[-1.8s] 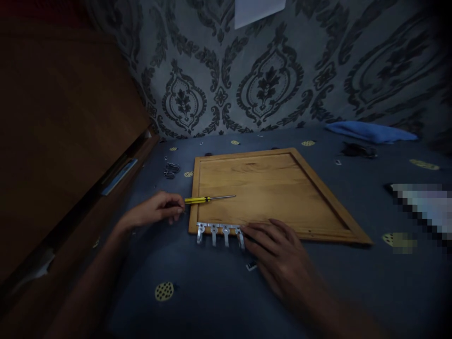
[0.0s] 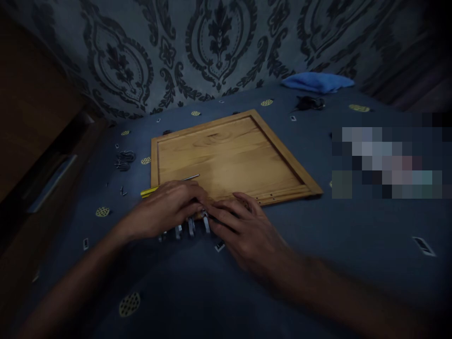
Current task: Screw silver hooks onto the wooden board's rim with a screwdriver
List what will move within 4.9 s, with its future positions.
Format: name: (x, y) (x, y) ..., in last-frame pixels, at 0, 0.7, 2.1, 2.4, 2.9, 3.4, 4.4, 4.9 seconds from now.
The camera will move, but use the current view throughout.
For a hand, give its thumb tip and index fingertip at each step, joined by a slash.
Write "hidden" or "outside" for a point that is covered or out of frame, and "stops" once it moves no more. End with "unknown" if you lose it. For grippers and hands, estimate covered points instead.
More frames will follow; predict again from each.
left hand: (203, 204)/(207, 209) (203, 206)/(208, 209) (204, 230)/(205, 191) (205, 231)/(205, 194) (207, 230)/(204, 207) (205, 234)/(199, 214) (203, 230)/(197, 217) (205, 230)/(202, 207)

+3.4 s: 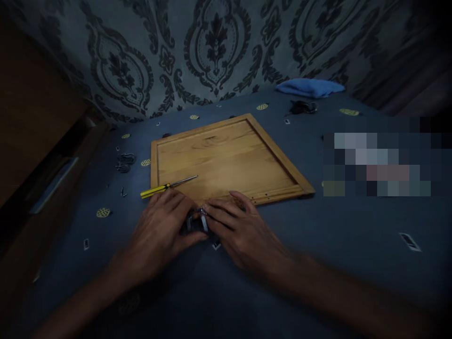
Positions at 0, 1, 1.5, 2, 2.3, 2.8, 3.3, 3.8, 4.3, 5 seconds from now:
left hand: (203, 232)/(197, 213) (201, 229)/(196, 217) (203, 229)/(200, 207) (208, 231)/(204, 213) (208, 232)/(205, 213) (209, 231)/(206, 213) (207, 230)/(204, 212) (166, 187)/(161, 173) (121, 173)/(126, 175) (156, 195)/(152, 193)

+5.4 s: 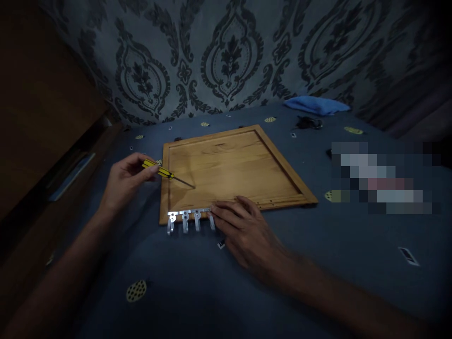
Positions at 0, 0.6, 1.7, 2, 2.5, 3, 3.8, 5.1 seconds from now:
yellow and black screwdriver: (168, 174) (185, 179) (200, 192) (202, 191) stops
left hand: (161, 166)/(154, 165) (186, 167)/(181, 164) (202, 186)/(202, 181) (199, 186)/(207, 167) (205, 194)/(213, 173) (207, 194)/(216, 175) (199, 190)/(209, 171) (200, 188)/(206, 170)

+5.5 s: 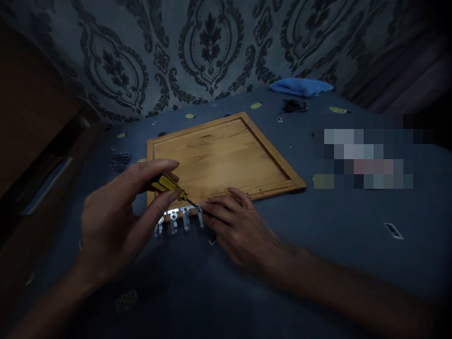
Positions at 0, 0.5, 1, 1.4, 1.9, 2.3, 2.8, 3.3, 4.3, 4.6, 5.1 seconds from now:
yellow and black screwdriver: (179, 191) (180, 191) (195, 181) (192, 183) (189, 184) stops
left hand: (174, 187)/(179, 166) (179, 189)/(185, 167) (199, 179)/(212, 163) (197, 180)/(211, 166) (194, 181)/(201, 160) (193, 182)/(201, 156) (193, 182)/(203, 158) (192, 183)/(199, 159) (195, 184)/(197, 161) (191, 182)/(197, 156) (195, 183)/(199, 161)

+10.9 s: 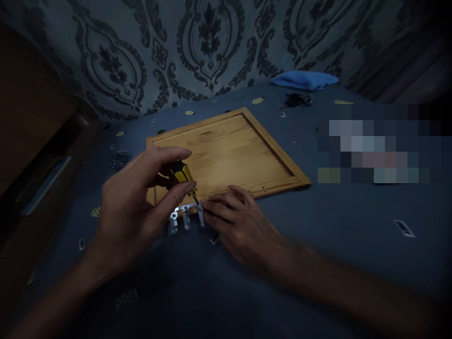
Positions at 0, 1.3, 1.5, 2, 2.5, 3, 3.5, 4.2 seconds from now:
yellow and black screwdriver: (188, 183) (188, 184) (189, 184) (208, 201) (213, 202) (211, 206) (203, 204) (211, 204)
small metal screw: (200, 206) (199, 207) (200, 207) (209, 210) (216, 212) (213, 213) (215, 216) (217, 212)
left hand: (189, 181)/(194, 157) (194, 183)/(200, 160) (195, 184)/(199, 160) (230, 137)/(219, 183) (272, 106)/(197, 177) (264, 131)/(194, 181) (209, 83)/(168, 177) (229, 112)/(183, 185)

